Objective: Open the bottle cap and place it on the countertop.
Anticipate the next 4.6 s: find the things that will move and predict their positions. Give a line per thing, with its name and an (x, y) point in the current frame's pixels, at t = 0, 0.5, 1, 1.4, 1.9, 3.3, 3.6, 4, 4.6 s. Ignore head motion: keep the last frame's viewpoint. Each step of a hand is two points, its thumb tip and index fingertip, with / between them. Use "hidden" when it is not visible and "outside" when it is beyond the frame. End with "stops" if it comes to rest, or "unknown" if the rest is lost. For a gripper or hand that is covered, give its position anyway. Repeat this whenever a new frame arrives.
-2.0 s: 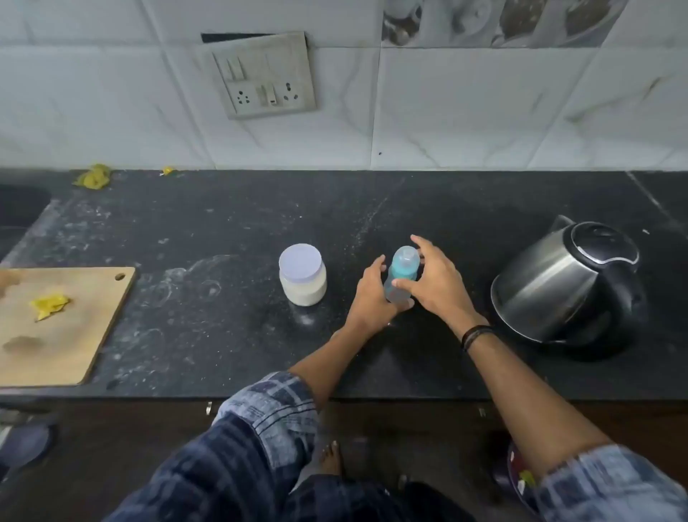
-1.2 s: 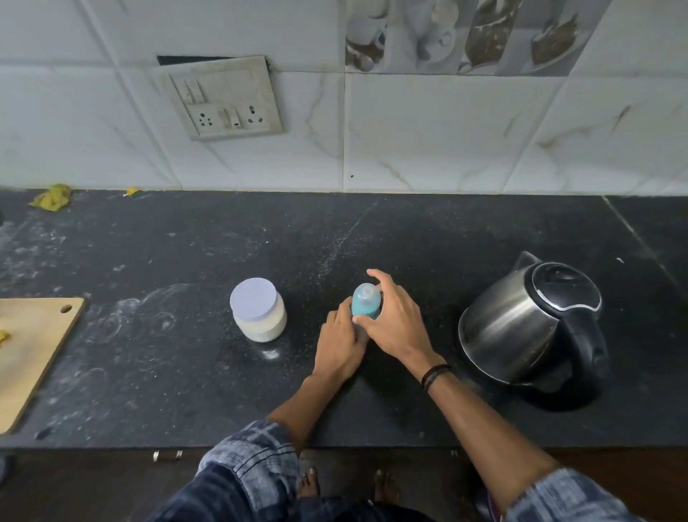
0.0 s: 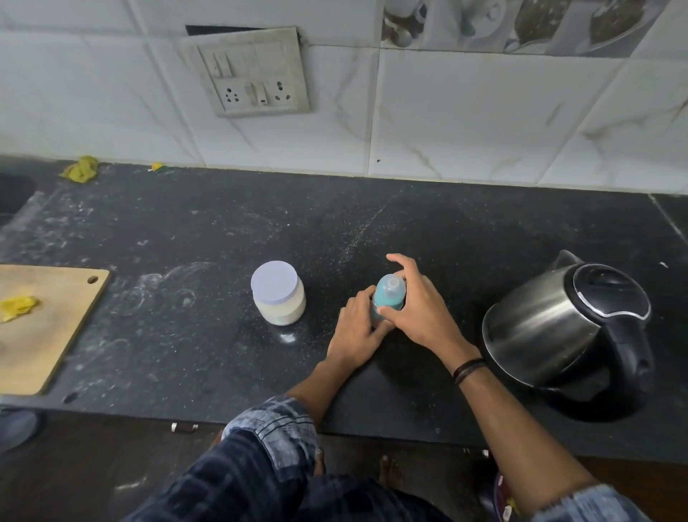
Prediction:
right hand: (382, 312)/(389, 255) (383, 318)/(386, 259) (382, 312)/(386, 264) (371, 309)/(384, 259) (372, 310)/(381, 262) (372, 297)/(389, 255) (376, 297)/(390, 258) (373, 304)/(387, 256) (373, 303)/(388, 259)

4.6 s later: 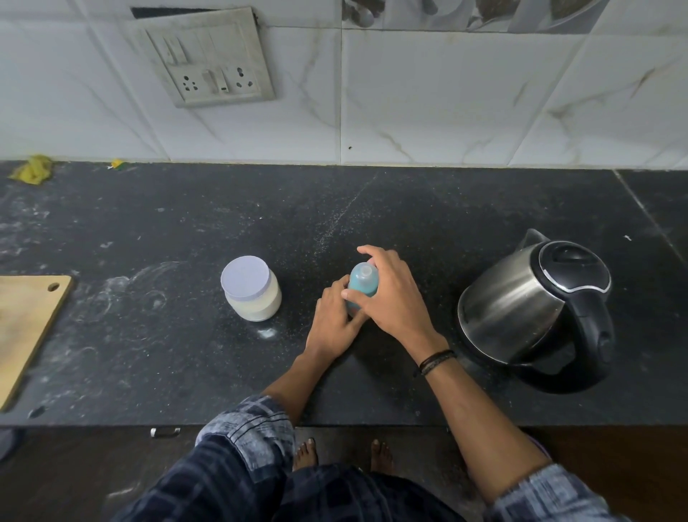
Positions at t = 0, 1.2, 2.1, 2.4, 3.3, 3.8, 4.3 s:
right hand: (348, 293)/(360, 248) (354, 294)/(360, 246) (356, 295)/(363, 243) (356, 296)/(363, 243) (351, 294)/(363, 243) (352, 294)/(361, 248) (363, 287)/(364, 251)

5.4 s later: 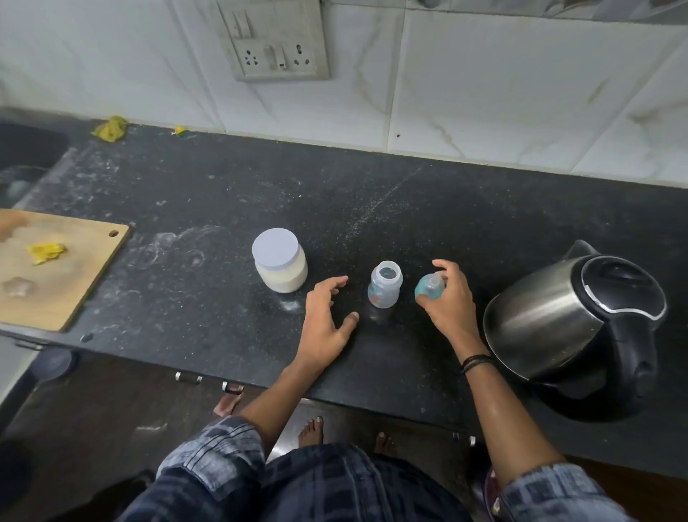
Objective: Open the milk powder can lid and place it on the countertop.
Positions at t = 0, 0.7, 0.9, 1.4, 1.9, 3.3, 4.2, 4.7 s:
lavender round jar lid: (275, 248) (275, 248) (273, 248) (289, 260) stops
clear jar of milk powder: (282, 268) (277, 268) (276, 270) (288, 281) (290, 281) stops
left hand: (355, 316)/(346, 279) (305, 279)/(246, 252) (310, 281)/(262, 245) (317, 278)/(290, 249) (319, 278)/(295, 250) (328, 288)/(296, 252) stops
right hand: (418, 301)/(433, 264) (278, 254)/(291, 221) (259, 258)/(277, 219) (274, 274)/(290, 237) (276, 274)/(289, 239) (289, 277)/(286, 231) (285, 278)/(289, 227) (285, 280)/(293, 227)

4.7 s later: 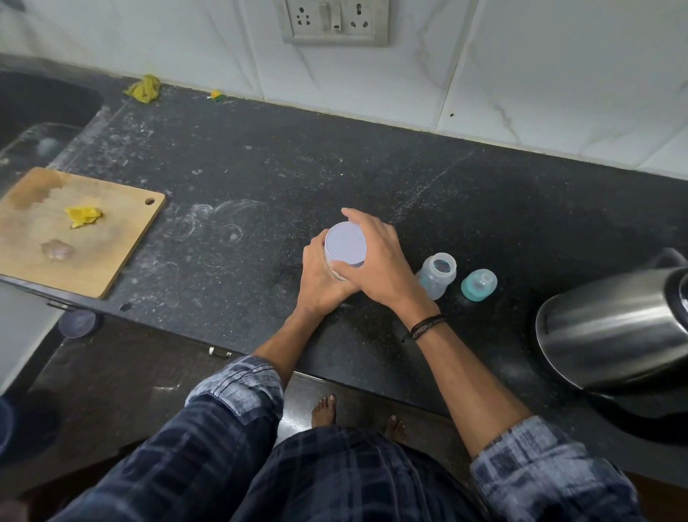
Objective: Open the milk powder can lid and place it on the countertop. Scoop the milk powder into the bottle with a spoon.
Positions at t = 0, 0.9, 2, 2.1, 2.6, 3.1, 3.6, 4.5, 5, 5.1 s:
lavender round jar lid: (345, 243) (345, 242) (345, 243) (346, 243) (345, 241) (347, 242) (373, 248) (389, 315) stops
clear jar of milk powder: (341, 266) (341, 265) (341, 264) (342, 266) (341, 264) (340, 264) (343, 254) (350, 253) stops
right hand: (335, 265)/(346, 209) (334, 262)/(347, 204) (333, 267)/(340, 212) (334, 268)/(344, 214) (335, 268)/(343, 214) (342, 268)/(341, 215) (358, 270)/(383, 216) (374, 336)/(399, 296) (375, 326)/(391, 301) (375, 297)/(384, 290)

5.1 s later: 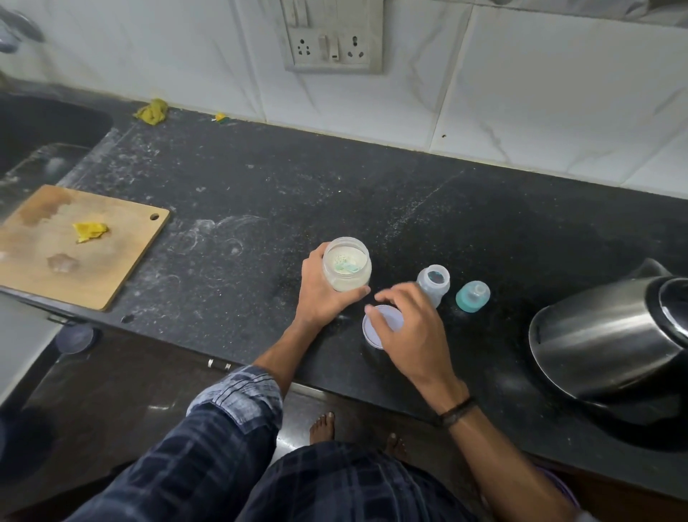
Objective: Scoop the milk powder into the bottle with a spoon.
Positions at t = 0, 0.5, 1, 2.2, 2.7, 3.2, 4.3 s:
mint green measuring spoon: (346, 265) (344, 264) (350, 257) (347, 262) (346, 264) (354, 263) (397, 253)
left hand: (369, 290)/(346, 250) (364, 293)/(345, 250) (365, 291)/(345, 248) (366, 290)/(347, 249) (366, 290)/(344, 249) (366, 289)/(345, 250) (352, 284)/(324, 257)
right hand: (372, 307)/(380, 300) (352, 261)/(362, 253) (359, 247)/(357, 247) (349, 260)/(347, 263) (354, 260)/(359, 266) (372, 259)/(375, 266) (416, 261)/(411, 272)

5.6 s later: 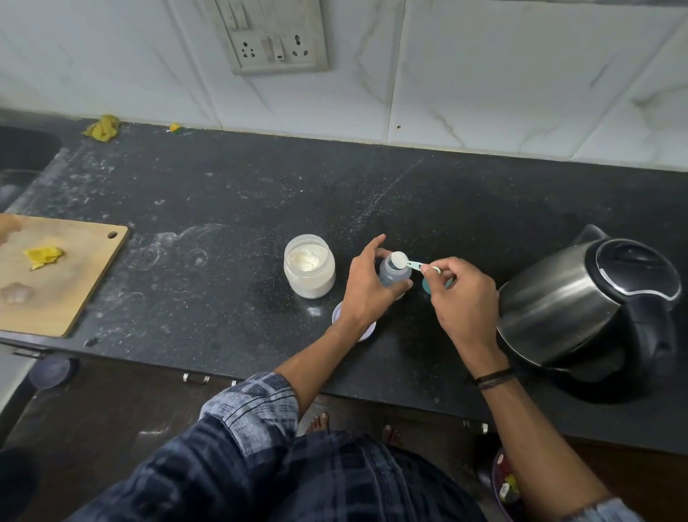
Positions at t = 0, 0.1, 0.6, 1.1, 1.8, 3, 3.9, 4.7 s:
mint green measuring spoon: (413, 265) (413, 265) (410, 269) (409, 271) (409, 269) (417, 260) (353, 239) hidden
left hand: (409, 286)/(383, 239) (409, 285)/(383, 239) (409, 284)/(383, 242) (410, 283)/(383, 242) (411, 283)/(383, 241) (412, 287)/(384, 242) (320, 268)/(272, 233) (317, 282)/(276, 243)
right hand: (428, 266)/(429, 273) (427, 266)/(430, 274) (425, 272)/(429, 279) (423, 279)/(425, 280) (425, 278)/(425, 282) (435, 267)/(434, 270) (373, 240)/(374, 246) (319, 252)/(318, 245)

